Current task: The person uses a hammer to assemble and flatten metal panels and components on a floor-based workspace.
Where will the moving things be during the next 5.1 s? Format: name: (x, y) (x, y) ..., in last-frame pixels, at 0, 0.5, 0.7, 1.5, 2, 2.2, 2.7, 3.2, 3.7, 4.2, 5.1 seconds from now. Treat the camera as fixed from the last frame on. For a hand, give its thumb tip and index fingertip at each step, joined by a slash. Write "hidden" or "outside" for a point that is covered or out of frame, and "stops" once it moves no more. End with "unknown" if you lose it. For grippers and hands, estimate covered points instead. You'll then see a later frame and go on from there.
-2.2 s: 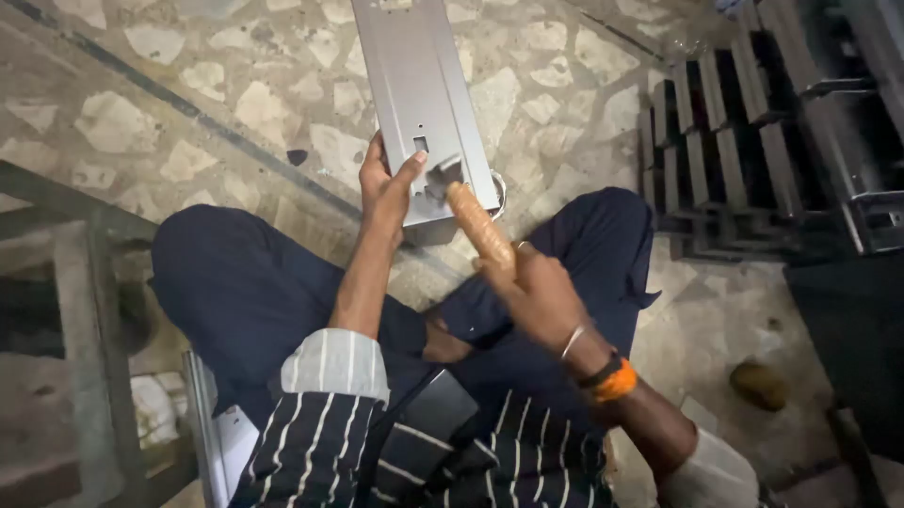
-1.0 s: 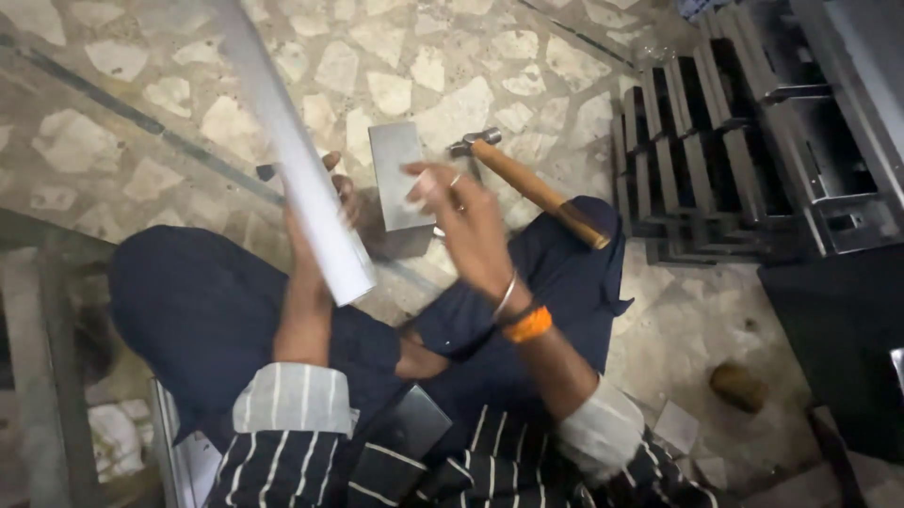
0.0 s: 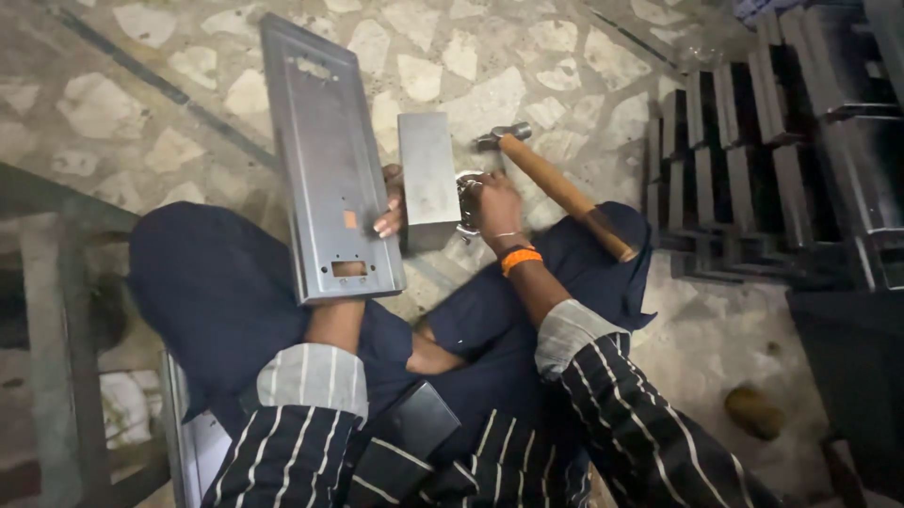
grey metal panel with cutouts: (329, 162) (331, 157) (330, 163) (336, 157) (339, 155) (341, 160) (399, 125) (432, 116) (440, 124) stops
left hand: (338, 183)/(392, 172) (334, 177)/(396, 168) (333, 179)/(397, 170) (339, 178)/(401, 166) (346, 181)/(405, 167) (350, 185)/(401, 168) (368, 129)/(378, 125) (424, 143)/(400, 107) (430, 150)/(406, 108) stops
right hand: (475, 203)/(469, 193) (497, 165)/(490, 159) (467, 200)/(464, 188) (460, 207)/(469, 200) (453, 210)/(449, 196) (457, 213)/(451, 186) (486, 222)/(478, 207) (479, 225)/(475, 216) stops

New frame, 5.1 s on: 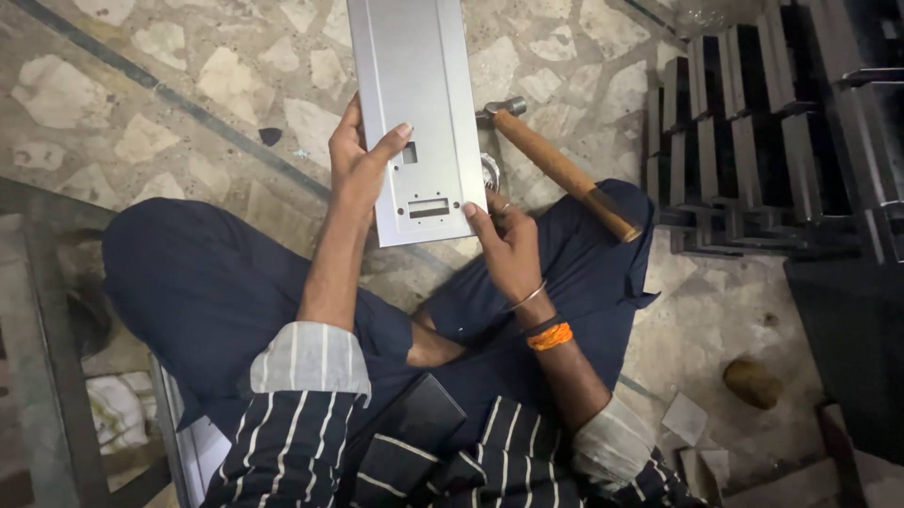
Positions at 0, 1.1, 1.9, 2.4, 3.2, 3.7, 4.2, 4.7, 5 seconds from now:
wooden-handled hammer: (559, 168) (562, 146) (510, 218) (470, 241) (618, 187) (598, 196) (646, 189) (735, 152) (495, 205)
left hand: (408, 129)/(384, 88) (406, 134)/(385, 95) (410, 133)/(392, 93) (413, 133)/(394, 94) (410, 136)/(392, 104) stops
right hand: (470, 209)/(467, 194) (544, 186)/(561, 170) (500, 268)/(528, 244) (476, 284)/(496, 254) (557, 251)/(585, 220) (554, 252)/(582, 217) (556, 245)/(597, 199) (645, 221)/(638, 203) (494, 258)/(528, 246)

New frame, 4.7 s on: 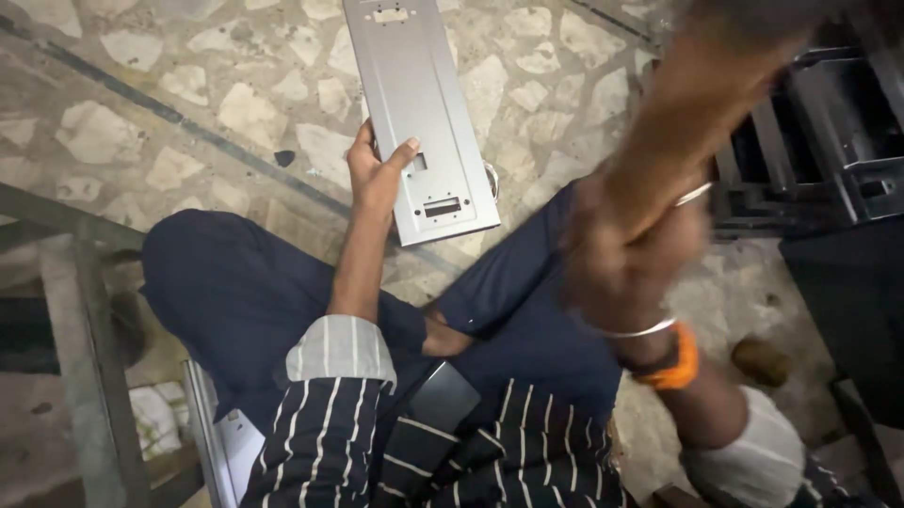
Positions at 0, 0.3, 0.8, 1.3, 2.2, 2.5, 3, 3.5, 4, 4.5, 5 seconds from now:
grey metal panel with cutouts: (417, 110) (417, 113) (416, 118) (410, 109) (326, 169) (332, 177) (337, 175) (344, 176) (334, 177) stops
wooden-handled hammer: (685, 120) (492, 199) (546, 174) stops
left hand: (414, 144)/(393, 114) (417, 147)/(396, 119) (415, 149)/(395, 120) (413, 139)/(398, 127) (334, 188)/(376, 170) (352, 188)/(387, 174) (347, 199)/(383, 178) (357, 193)/(390, 178) (335, 194)/(381, 179) stops
right hand: (620, 187)/(614, 176) (495, 248)/(526, 237) (529, 174)/(530, 158) (458, 154)/(460, 141) (471, 201)/(473, 192) (468, 200)/(464, 176) (458, 188)/(458, 184) (472, 179)/(474, 183) (473, 147)/(464, 160) (432, 199)/(418, 193) (433, 195)/(421, 182)

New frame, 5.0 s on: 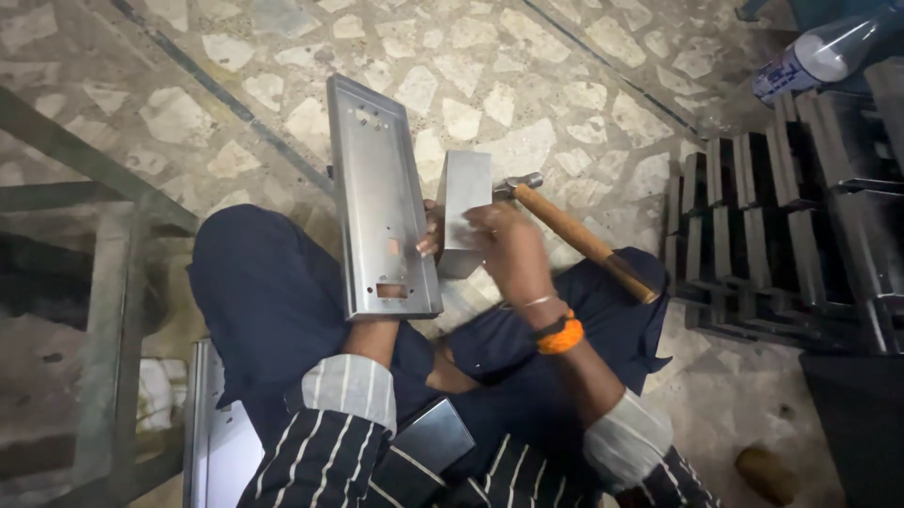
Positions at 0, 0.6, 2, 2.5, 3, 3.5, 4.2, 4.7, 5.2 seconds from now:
grey metal panel with cutouts: (381, 199) (381, 201) (389, 206) (384, 205) (387, 201) (440, 151) (481, 175) (479, 176) (473, 179)
left hand: (384, 209)/(432, 203) (380, 213)/(429, 207) (384, 212)/(432, 208) (382, 220)/(429, 212) (391, 216)/(437, 208) (426, 159)/(428, 156) (459, 190)/(448, 156) stops
right hand: (476, 235)/(468, 220) (521, 241)/(523, 232) (474, 221)/(462, 205) (480, 215)/(486, 207) (483, 214)/(484, 191) (523, 223)/(509, 213) (519, 244)/(516, 233) stops

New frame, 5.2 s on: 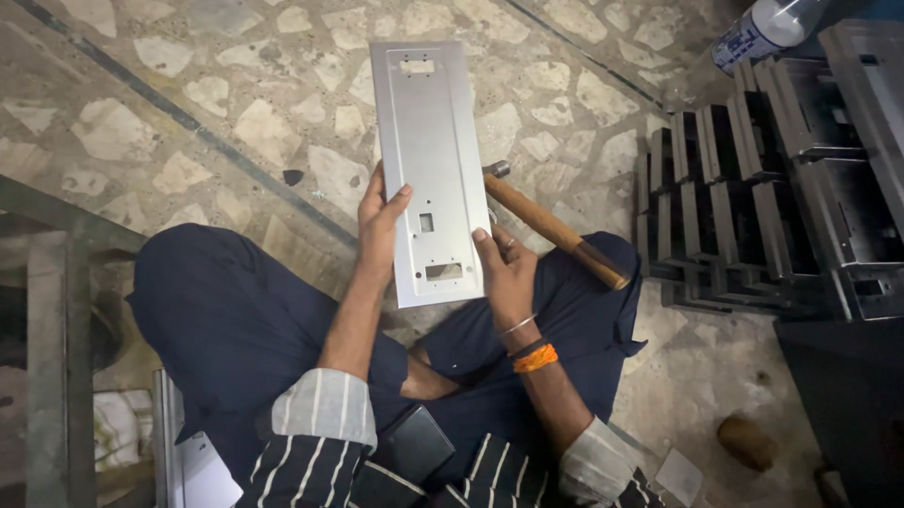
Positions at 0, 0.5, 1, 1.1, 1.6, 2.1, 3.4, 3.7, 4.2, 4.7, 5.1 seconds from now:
grey metal panel with cutouts: (428, 172) (431, 176) (429, 182) (430, 182) (430, 186) (428, 186) (425, 192) (424, 191) (420, 183) (426, 184) (439, 173)
wooden-handled hammer: (548, 226) (548, 226) (548, 226) (547, 230) (544, 157) (496, 199) (623, 195) (491, 227) (467, 255) (536, 190) (566, 208)
right hand: (481, 233)/(478, 224) (479, 236)/(475, 227) (491, 221)/(487, 236) (506, 201)/(518, 205) (527, 165)/(534, 161) (489, 233)/(518, 205) (566, 256)/(601, 205) (482, 273)/(508, 265) (462, 289)/(489, 288) (522, 198)/(534, 185) (503, 184)/(484, 201)

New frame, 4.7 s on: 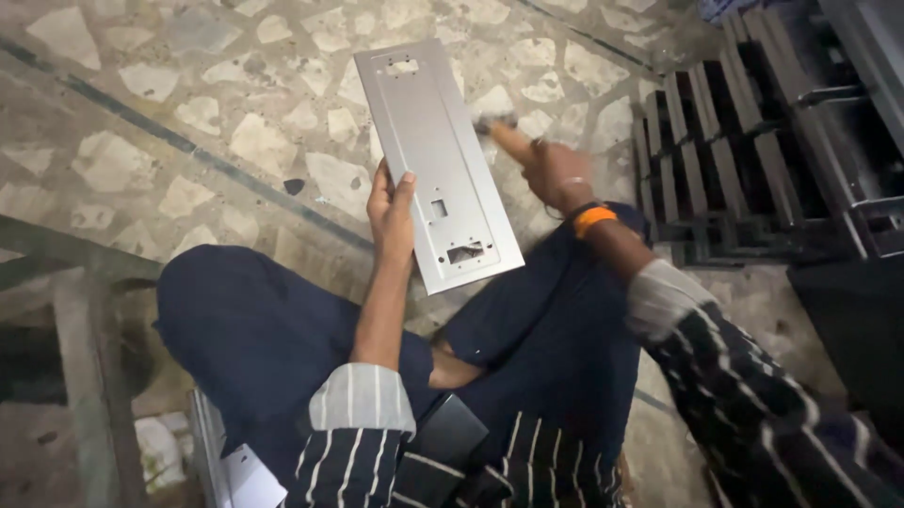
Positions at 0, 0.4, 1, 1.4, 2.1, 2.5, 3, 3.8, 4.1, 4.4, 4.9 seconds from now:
grey metal panel with cutouts: (435, 164) (445, 154) (487, 128) (486, 134) (481, 100) (288, 31) (235, 109) (230, 116) stops
wooden-handled hammer: (540, 162) (570, 178) stops
left hand: (409, 178)/(397, 152) (418, 170)/(404, 146) (441, 157)/(427, 116) (446, 164)/(430, 122) (424, 151)/(415, 112) (333, 113)/(307, 69) (284, 142)/(272, 123) (354, 148)/(349, 138) (406, 216)/(406, 169) (423, 254)/(408, 175) (467, 256)/(399, 185)
right hand: (526, 171)/(536, 157) (507, 158)/(489, 179) (520, 211)/(475, 208) (519, 228)/(476, 215) (507, 163)/(492, 143) (424, 122)/(434, 67) (433, 191)/(425, 161) (478, 208)/(473, 199) (486, 217)/(481, 203) (487, 221)/(482, 209) (481, 215)/(477, 208)

